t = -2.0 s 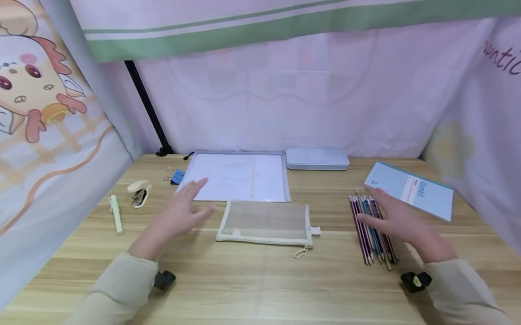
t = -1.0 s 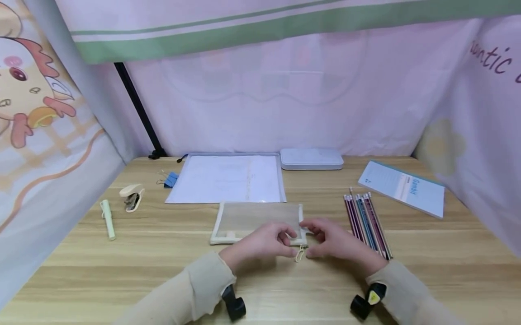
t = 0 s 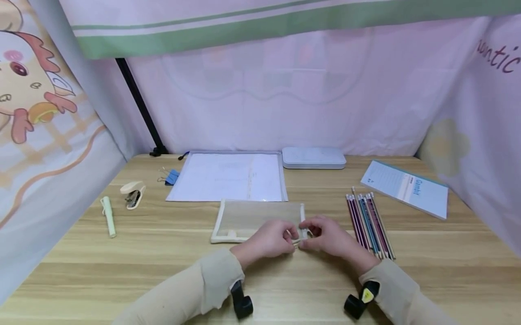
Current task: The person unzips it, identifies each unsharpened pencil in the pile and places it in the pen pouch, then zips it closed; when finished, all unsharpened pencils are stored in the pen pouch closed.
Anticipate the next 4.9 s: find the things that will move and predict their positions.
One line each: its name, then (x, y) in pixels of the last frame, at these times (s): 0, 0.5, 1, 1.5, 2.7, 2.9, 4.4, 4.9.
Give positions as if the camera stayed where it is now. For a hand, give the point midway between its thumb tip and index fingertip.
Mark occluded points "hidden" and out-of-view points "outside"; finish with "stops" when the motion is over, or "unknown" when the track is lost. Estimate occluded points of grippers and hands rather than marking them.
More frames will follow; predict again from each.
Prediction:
mesh zipper pen pouch: (260, 219) (262, 220) (263, 221) (261, 221) (263, 222) (263, 222) (256, 238) (262, 231)
left hand: (290, 245) (267, 243) (219, 240) (195, 242) (262, 242) (261, 240) (264, 224) (271, 218)
right hand: (295, 235) (297, 235) (297, 233) (297, 234) (297, 235) (297, 235) (378, 221) (373, 210)

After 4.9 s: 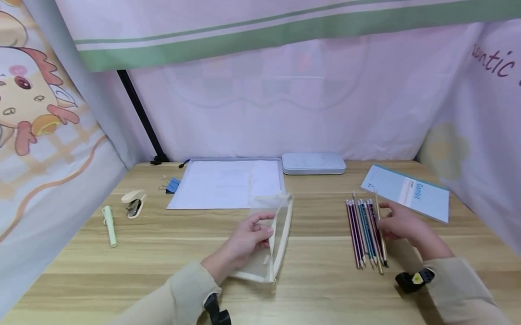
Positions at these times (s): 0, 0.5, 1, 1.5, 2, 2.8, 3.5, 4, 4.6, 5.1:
mesh zipper pen pouch: (262, 237) (273, 238) (278, 238) (276, 235) (275, 234) (275, 234) (276, 235) (277, 236) (284, 238) (280, 235)
yellow unsharpened pencil: (379, 227) (331, 217) (297, 226) hidden hidden hidden hidden hidden hidden hidden
dark gray unsharpened pencil: (380, 235) (380, 235) (380, 235) (380, 235) (380, 235) (384, 239) (387, 240) (353, 224) (301, 228) hidden
left hand: (271, 224) (281, 224) (287, 221) (285, 219) (282, 217) (283, 218) (284, 218) (285, 219) (292, 219) (287, 217)
right hand: (374, 214) (328, 208) (294, 221) (326, 214) (377, 221) (376, 228) (380, 226) (349, 214) (297, 223) (321, 220)

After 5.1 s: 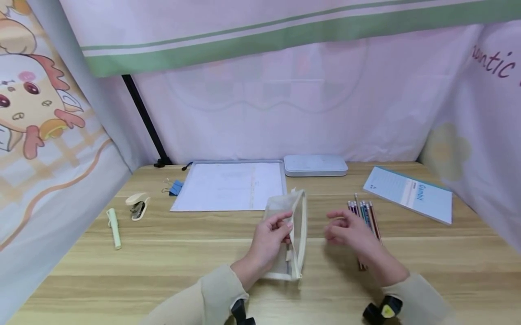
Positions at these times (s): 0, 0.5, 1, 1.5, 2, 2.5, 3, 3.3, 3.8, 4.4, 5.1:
red sharpened pencil: (375, 225) (375, 225) (380, 234) (386, 237) stops
yellow unsharpened pencil: (377, 241) (377, 241) (377, 241) (377, 241) (377, 236) (378, 232) (334, 218) (302, 233) hidden hidden hidden
bunch of blue-green sharpened pencils: (366, 216) (366, 216) (366, 216) (366, 216) (366, 216) (366, 216) (366, 216) (366, 216) (366, 216) (366, 216) (368, 237)
right hand: (323, 221) (367, 225) (370, 230) (369, 230) (367, 224) (367, 220) (332, 210) (301, 220) (296, 230) (348, 215) (357, 225)

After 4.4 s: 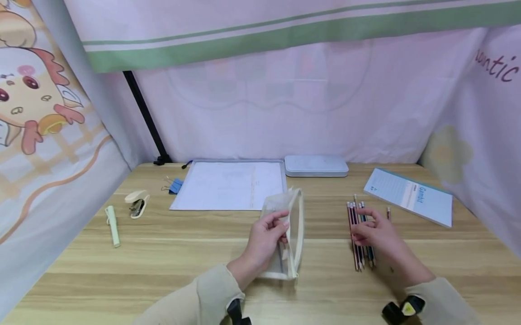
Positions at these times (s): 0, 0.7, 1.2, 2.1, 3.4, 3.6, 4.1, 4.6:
yellow unsharpened pencil: (359, 221) (363, 226) (362, 223) (322, 213) hidden hidden hidden hidden
bunch of blue-green sharpened pencils: (369, 246) (373, 238) (380, 241) stops
right hand: (349, 217) (358, 226) (358, 224) (317, 216) (299, 233) (321, 225) (342, 223) (344, 224)

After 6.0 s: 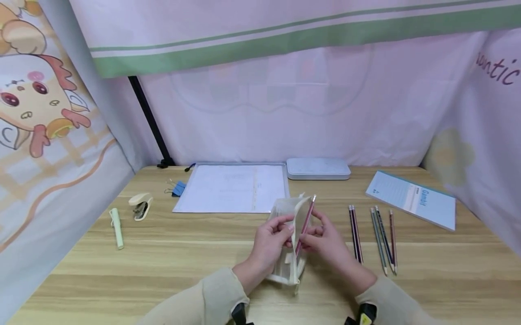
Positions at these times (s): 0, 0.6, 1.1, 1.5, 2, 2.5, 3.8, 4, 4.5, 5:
mesh zipper pen pouch: (288, 241) (290, 239) (295, 233) (298, 229) (295, 227) (293, 224) (308, 224) (308, 226) (292, 227) (289, 227)
left hand: (291, 222) (290, 219) (290, 212) (291, 209) (291, 220) (301, 255) (283, 248) (275, 246) (244, 239) (240, 231)
right hand: (301, 221) (302, 231) (302, 263) (298, 264) (300, 262) (296, 248) (317, 236) (321, 234) (341, 230) (332, 235)

